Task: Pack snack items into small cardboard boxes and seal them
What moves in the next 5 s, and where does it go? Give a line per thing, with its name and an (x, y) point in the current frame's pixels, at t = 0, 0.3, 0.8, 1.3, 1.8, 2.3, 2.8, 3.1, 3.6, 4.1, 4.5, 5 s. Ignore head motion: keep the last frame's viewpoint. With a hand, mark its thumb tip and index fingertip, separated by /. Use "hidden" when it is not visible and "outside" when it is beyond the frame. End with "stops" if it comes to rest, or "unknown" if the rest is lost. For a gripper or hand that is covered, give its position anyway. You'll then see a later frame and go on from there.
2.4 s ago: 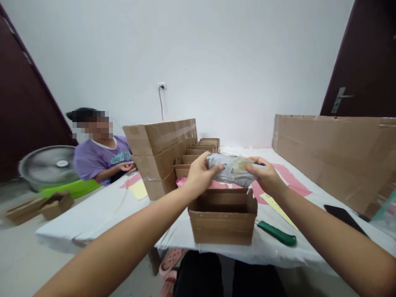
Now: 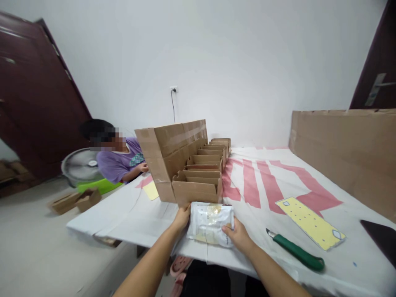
white snack packet: (210, 224) (211, 223) (215, 223) (216, 220) (215, 219) (210, 213) (193, 197) stops
small open cardboard box: (197, 188) (198, 187) (197, 186) (199, 183) (202, 180) stops
small cardboard box with flaps: hidden hidden hidden hidden hidden (139, 199) (139, 199) (139, 199) (148, 199) (146, 201) stops
left hand: (195, 203)/(196, 206) (195, 200)/(198, 203) (194, 205)/(192, 203) (199, 199)/(195, 197) (200, 189)/(198, 194) (200, 199)/(199, 194) (204, 205)/(205, 194) (206, 207)/(206, 196) (157, 186)/(151, 180) (155, 201)/(155, 187) stops
right hand: (223, 226)/(223, 216) (222, 226)/(223, 216) (225, 224)/(226, 216) (227, 221)/(227, 213) (227, 221)/(227, 213) (227, 220)/(228, 218) (226, 224)/(226, 223) (226, 225)/(225, 226) (225, 228)/(225, 230) stops

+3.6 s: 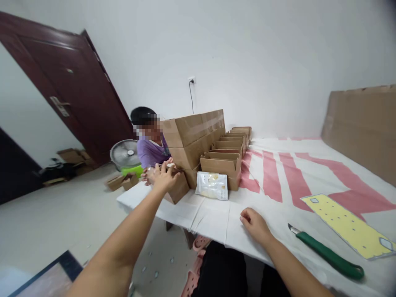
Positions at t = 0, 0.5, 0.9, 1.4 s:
left hand: (179, 173)/(174, 167) (178, 186)/(178, 174) stops

